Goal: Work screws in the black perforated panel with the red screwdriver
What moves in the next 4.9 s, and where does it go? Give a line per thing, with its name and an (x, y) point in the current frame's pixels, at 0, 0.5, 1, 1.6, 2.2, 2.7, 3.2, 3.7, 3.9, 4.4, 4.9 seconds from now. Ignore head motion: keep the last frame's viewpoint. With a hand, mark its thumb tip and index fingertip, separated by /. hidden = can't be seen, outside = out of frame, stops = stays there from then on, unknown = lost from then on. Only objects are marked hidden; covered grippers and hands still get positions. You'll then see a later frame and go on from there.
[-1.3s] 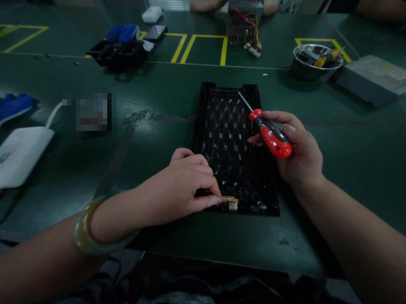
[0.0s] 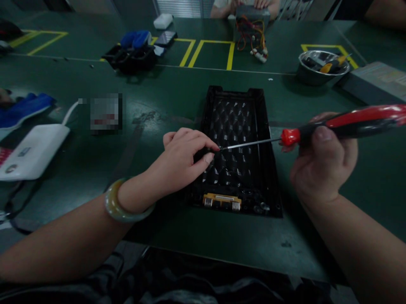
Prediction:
red and black screwdriver: (320, 131) (292, 132) (300, 132) (303, 134) (303, 147) (300, 149) (301, 147) (301, 147) (302, 146) (328, 141) hidden
small metal screw: (221, 149) (220, 149) (219, 153) (221, 156) (226, 175) (225, 177) (226, 177) (229, 177) (228, 178) (215, 184) (168, 213)
left hand: (211, 155)/(216, 152) (209, 154)/(215, 149) (215, 160)/(219, 146) (211, 159)/(214, 155) (209, 178)/(213, 179) (208, 190)/(206, 193) (207, 185)/(204, 189) stops
right hand: (317, 128)/(320, 123) (280, 130)/(282, 128) (294, 132)/(294, 127) (300, 132)/(298, 128) (298, 145)/(301, 141) (291, 148)/(296, 142) (289, 147)/(294, 141) (287, 145)/(289, 144) (288, 146)/(291, 144) (316, 146)/(320, 133) (227, 164)/(237, 155)

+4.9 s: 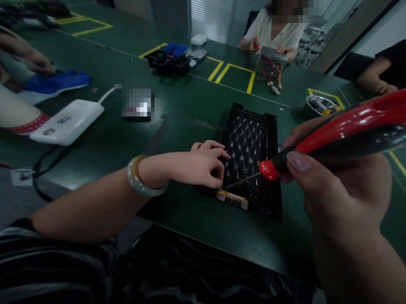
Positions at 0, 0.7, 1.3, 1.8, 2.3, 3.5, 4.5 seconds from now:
red and black screwdriver: (311, 149) (280, 157) (273, 154) (265, 149) (299, 143) (287, 146) (305, 147)
right hand: (276, 161)/(282, 157) (247, 179)/(258, 168) (245, 175)/(248, 138) (246, 175)/(250, 146) (266, 157)/(269, 150) (266, 152)/(269, 148) (273, 165)/(280, 164)

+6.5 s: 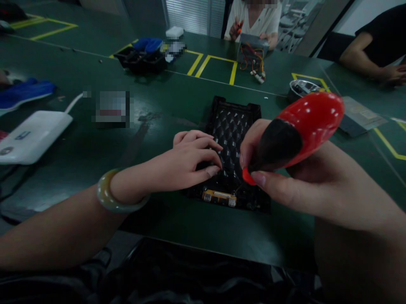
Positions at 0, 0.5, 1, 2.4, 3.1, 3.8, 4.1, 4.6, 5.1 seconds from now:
red and black screwdriver: (276, 146) (267, 140) (265, 139) (299, 131) (285, 138) (304, 136) (308, 142) (312, 146) (306, 146)
left hand: (217, 173)/(218, 173) (222, 197)/(231, 193) (221, 196)/(232, 195) (223, 198)/(231, 197) (224, 198)/(233, 195) (224, 198)/(232, 194) (225, 198)/(233, 193) (224, 199)/(234, 194) (224, 202)/(236, 202)
right hand: (251, 178)/(246, 168) (242, 174)/(242, 141) (253, 174)/(249, 141) (277, 155)/(275, 146) (267, 159)/(264, 147) (274, 172)/(279, 156) (275, 177)/(277, 162) (276, 188)/(287, 176) (271, 185)/(279, 165)

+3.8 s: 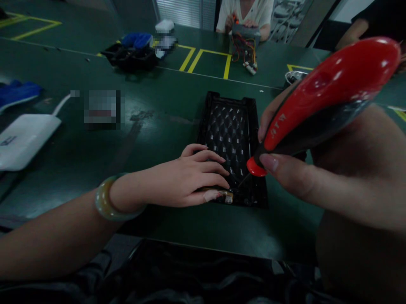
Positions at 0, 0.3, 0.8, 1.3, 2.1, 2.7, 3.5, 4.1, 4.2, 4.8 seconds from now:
red and black screwdriver: (295, 125) (298, 132) (302, 134) (296, 135) (298, 138) (302, 138) (294, 108) (284, 111) stops
left hand: (220, 195)/(228, 190) (220, 195)/(229, 189) (219, 196)/(230, 190) (219, 199)/(233, 198) (221, 202)/(235, 198) (221, 203)/(233, 199) (219, 197)/(231, 195) stops

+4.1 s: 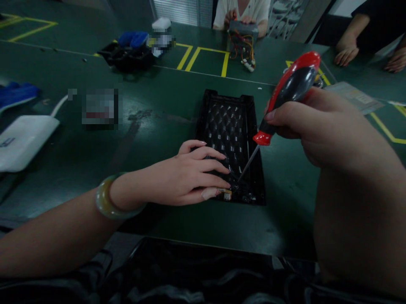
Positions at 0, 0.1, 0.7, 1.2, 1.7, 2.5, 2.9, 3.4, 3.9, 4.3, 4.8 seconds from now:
red and black screwdriver: (280, 106) (280, 106) (280, 107) (283, 108) (306, 130) (308, 127) (307, 128) (311, 125) (325, 87) (238, 132) (229, 139)
left hand: (217, 193)/(229, 189) (217, 192)/(229, 189) (217, 192)/(230, 189) (217, 195)/(232, 193) (218, 196)/(232, 194) (218, 196)/(234, 194) (217, 196)/(233, 194) (218, 197)/(233, 194) (218, 197)/(233, 194) (217, 181)/(233, 178) (213, 158)/(226, 150)
right hand: (273, 110)/(272, 120) (272, 111)/(272, 120) (270, 118)/(269, 121) (270, 120)/(260, 124) (275, 166)/(283, 165) (275, 170)/(260, 87) (271, 171)/(270, 135) unknown

